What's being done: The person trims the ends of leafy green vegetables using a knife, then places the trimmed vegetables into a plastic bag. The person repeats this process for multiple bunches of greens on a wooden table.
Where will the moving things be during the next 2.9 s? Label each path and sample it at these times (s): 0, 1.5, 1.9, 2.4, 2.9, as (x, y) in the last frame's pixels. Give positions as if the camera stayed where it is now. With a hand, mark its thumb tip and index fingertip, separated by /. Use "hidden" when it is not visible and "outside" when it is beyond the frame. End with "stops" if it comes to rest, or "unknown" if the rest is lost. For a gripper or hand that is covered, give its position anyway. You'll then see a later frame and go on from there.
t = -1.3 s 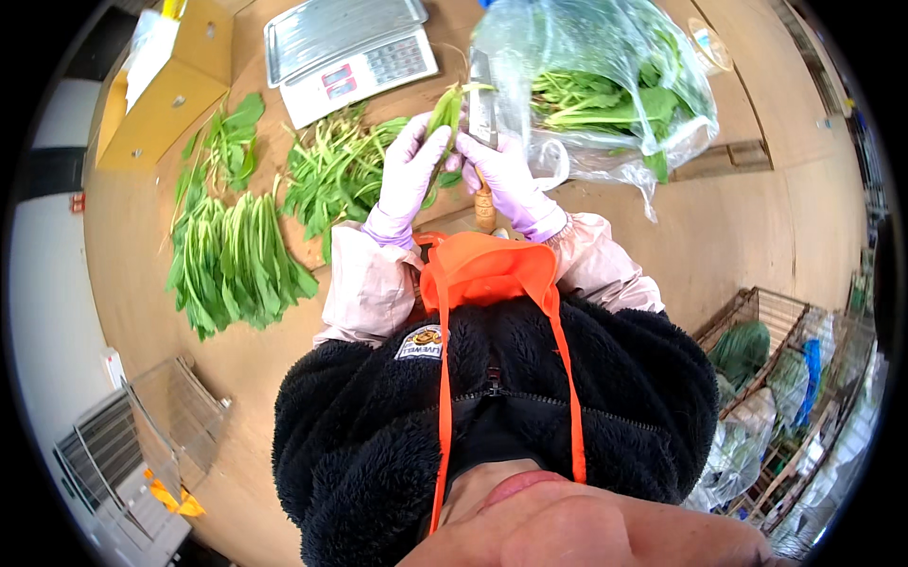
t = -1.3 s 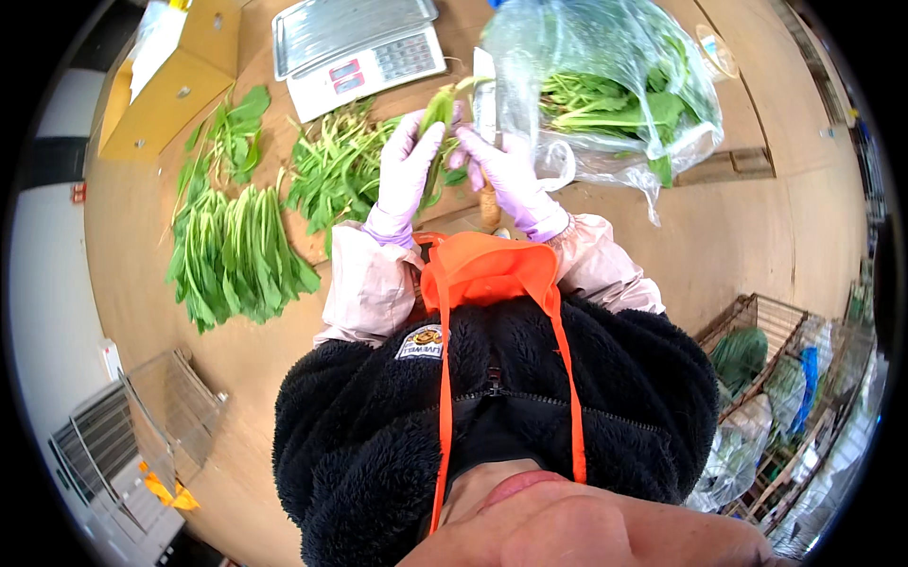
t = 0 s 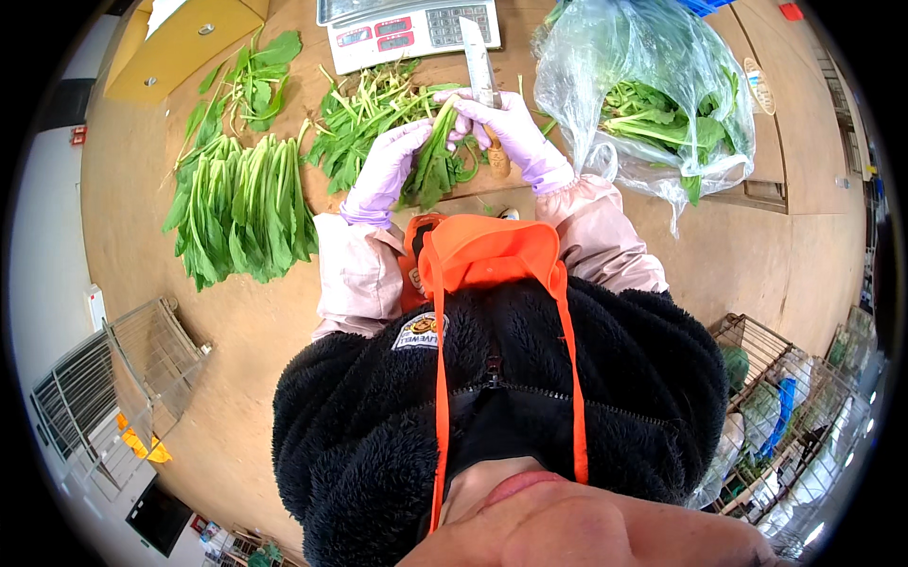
knife with wooden handle: (484, 95) (553, 104) (650, 144) (551, 77) (550, 54)
small bunch of leafy greens: (433, 159) (481, 144) (481, 144) hidden hidden
left hand: (425, 130)/(443, 121) (538, 183)/(539, 154) (623, 207)/(624, 189) (582, 120)/(576, 109) (566, 85)/(554, 79)
right hand: (458, 105)/(442, 100) (525, 111)/(516, 95) (630, 154)/(630, 129) (613, 144)/(622, 110) (608, 130)/(601, 101)

